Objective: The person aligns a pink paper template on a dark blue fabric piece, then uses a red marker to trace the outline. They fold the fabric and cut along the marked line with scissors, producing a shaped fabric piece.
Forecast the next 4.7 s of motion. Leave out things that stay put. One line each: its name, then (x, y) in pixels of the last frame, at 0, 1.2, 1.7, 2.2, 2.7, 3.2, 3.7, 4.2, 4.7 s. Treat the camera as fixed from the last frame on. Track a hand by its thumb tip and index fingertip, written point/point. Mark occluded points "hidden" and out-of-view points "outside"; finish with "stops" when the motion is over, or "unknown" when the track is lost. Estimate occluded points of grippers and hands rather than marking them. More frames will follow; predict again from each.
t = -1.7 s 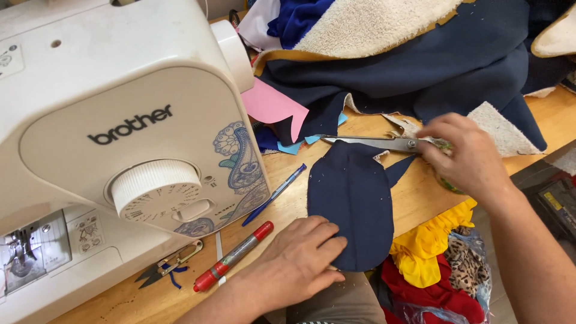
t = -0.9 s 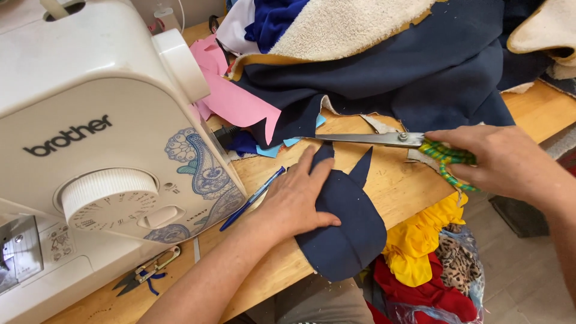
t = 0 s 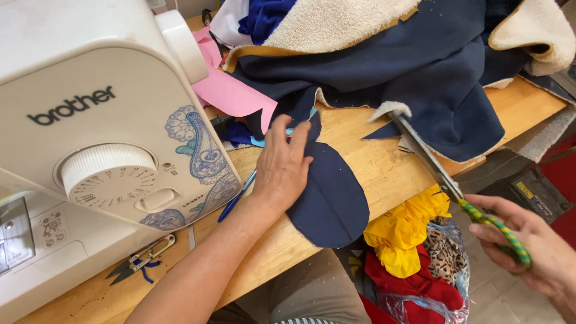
scissors with green and yellow handles: (450, 187) hidden (409, 316) (408, 315) (407, 314) (407, 317) (408, 321) (405, 312) (402, 304)
left hand: (309, 163)/(308, 128) (334, 235)/(338, 232) (339, 240)/(343, 241) (342, 244)/(344, 243) (342, 245)/(344, 243) (343, 245)/(343, 244) (341, 243)/(342, 243) (344, 243)/(344, 241) (346, 246)/(347, 245)

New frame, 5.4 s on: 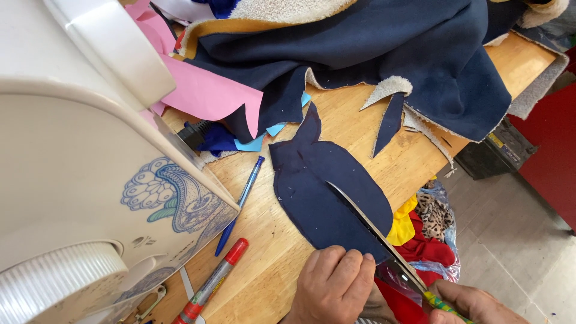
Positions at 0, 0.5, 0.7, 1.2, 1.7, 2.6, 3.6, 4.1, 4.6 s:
navy fish-shaped fabric piece: (328, 193) (328, 193) (328, 191) (329, 194) (330, 193) (332, 193) (338, 201) stops
scissors with green and yellow handles: (410, 276) (405, 268) (404, 265) (395, 255) (392, 250) (388, 249) (384, 250) (388, 256) (387, 257)
left hand: (381, 266)/(375, 259) (383, 267)/(377, 258) (380, 265)/(376, 258) (385, 273)/(375, 262) (384, 269)/(377, 262) (378, 264)/(375, 261) (313, 232)/(301, 187) (317, 234)/(302, 189) (318, 235)/(303, 189)
right hand: (425, 304)/(409, 294) (421, 293)/(401, 280) (418, 294)/(400, 284) (406, 282)/(391, 275) (399, 275)/(389, 274) (393, 271)/(380, 273) (395, 271)/(384, 279) (399, 283)/(387, 273) (397, 282)/(383, 280)

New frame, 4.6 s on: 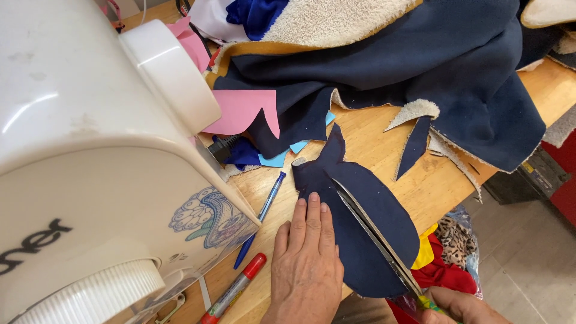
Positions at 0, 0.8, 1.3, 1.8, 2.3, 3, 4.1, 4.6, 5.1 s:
navy fish-shaped fabric piece: (362, 219) (364, 219) (363, 218) (367, 228) (389, 231) (357, 310) outside outside outside
scissors with green and yellow handles: (407, 279) (409, 281) (464, 277) (436, 127) (402, 107) stops
left hand: (338, 251)/(326, 204) (341, 253)/(329, 205) (343, 247)/(329, 206) (326, 197)/(316, 165) (364, 185)/(359, 176) (349, 301)/(346, 274) outside/(189, 313) outside outside
right hand: (417, 307)/(402, 304) (416, 308)/(401, 302) (488, 293)/(479, 287) (463, 165)/(466, 132) (439, 166)/(416, 118) (399, 308)/(356, 224) (314, 292)/(296, 264) outside/(249, 318) outside

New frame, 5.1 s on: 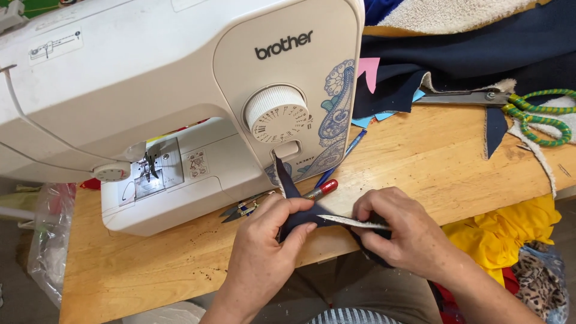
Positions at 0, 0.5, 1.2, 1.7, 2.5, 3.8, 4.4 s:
navy fish-shaped fabric piece: (326, 219) (345, 218) (385, 216) (385, 218) (405, 195) (416, 181) (422, 181)
red marker: (315, 193) (315, 193) (315, 193) (315, 193) (315, 193) (315, 193) (316, 182)
left hand: (313, 224)/(312, 205) (318, 225)/(316, 205) (353, 235)/(341, 200) (342, 232)/(331, 209) (388, 231)/(385, 201) (378, 213)/(379, 186) (318, 190)/(322, 182)
right hand: (366, 233)/(365, 222) (412, 213)/(413, 205) (440, 205)/(427, 184) (446, 221)/(432, 200) (457, 186)/(448, 172) (443, 193)/(431, 163) (482, 155)/(479, 145)

